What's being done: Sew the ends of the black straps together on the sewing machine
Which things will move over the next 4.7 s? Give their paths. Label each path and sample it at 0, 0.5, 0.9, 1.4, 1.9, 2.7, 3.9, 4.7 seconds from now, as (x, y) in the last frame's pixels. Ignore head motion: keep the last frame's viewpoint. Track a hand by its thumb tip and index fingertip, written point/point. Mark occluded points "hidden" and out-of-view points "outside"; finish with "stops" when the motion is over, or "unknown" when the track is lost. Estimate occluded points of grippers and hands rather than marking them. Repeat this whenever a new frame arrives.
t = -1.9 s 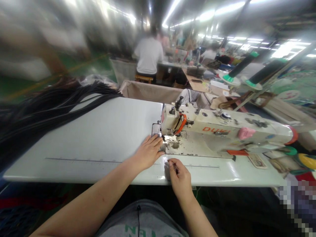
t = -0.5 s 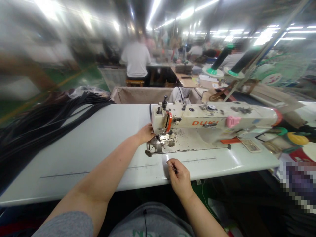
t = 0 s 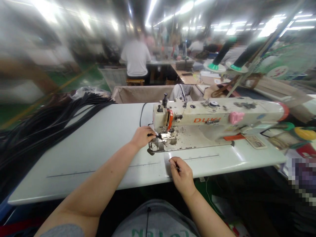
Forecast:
black strap: (144, 107) (138, 124) (139, 129) (135, 145) (131, 149) (157, 165) (159, 165) (167, 170)
black strap: hidden hidden hidden hidden hidden hidden (315, 232) (264, 184)
small thread snips: (176, 167) (177, 168) (176, 167) (180, 168) (240, 186) hidden (280, 220) (248, 188)
left hand: (154, 136)/(155, 135) (154, 142)/(157, 141) (160, 147)/(161, 144) (159, 158)/(161, 149) (161, 157)/(162, 154) (155, 155)/(158, 151) (162, 156)/(162, 151) (160, 155)/(165, 153)
right hand: (172, 162)/(170, 164) (172, 162)/(169, 165) (172, 161)/(169, 165) (174, 163)/(171, 167) (236, 178)/(220, 178) outside (268, 200)/(260, 202) (235, 174)/(230, 174)

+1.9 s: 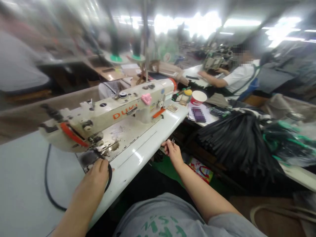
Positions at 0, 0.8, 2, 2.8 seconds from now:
black strap: (50, 196) (112, 178) (111, 177) (120, 176)
black strap: hidden hidden (204, 139) (178, 133)
small thread snips: (172, 143) hidden (195, 144) (174, 141)
right hand: (168, 140)/(163, 146) (210, 130)/(215, 130) (188, 138)/(186, 142) (164, 138)/(165, 139)

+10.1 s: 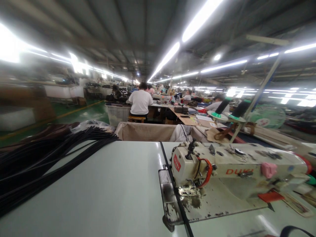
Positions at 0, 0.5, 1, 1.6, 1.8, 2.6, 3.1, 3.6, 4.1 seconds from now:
black strap: (182, 209) (182, 209) (182, 209) (178, 236) outside outside outside (170, 181) (165, 164)

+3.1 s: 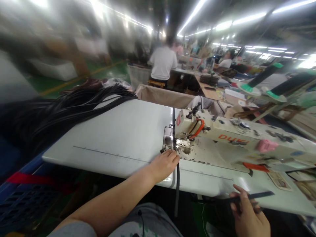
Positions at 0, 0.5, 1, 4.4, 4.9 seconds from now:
black strap: (178, 170) (174, 138) (174, 126) hidden (153, 115)
black strap: (254, 196) (245, 187) (213, 185) (178, 158) (178, 158)
small thread snips: (256, 208) (244, 216) (220, 211) (185, 173) (175, 165)
right hand: (238, 188)/(232, 185) (223, 196)/(223, 194) (206, 197)/(205, 189) (182, 169)/(181, 160) (175, 166)/(171, 166)

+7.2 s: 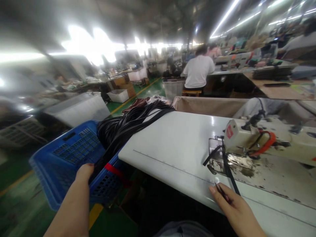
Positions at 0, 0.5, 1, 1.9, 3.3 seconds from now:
black strap: (230, 174) (230, 174) (230, 174) (230, 179) (249, 198)
small thread snips: (221, 191) (225, 194) (276, 218) (243, 210) (306, 202)
right hand: (209, 187)/(214, 198) (214, 190)/(219, 200) (254, 200)/(263, 223) (237, 208)/(226, 194) (300, 197)/(291, 189)

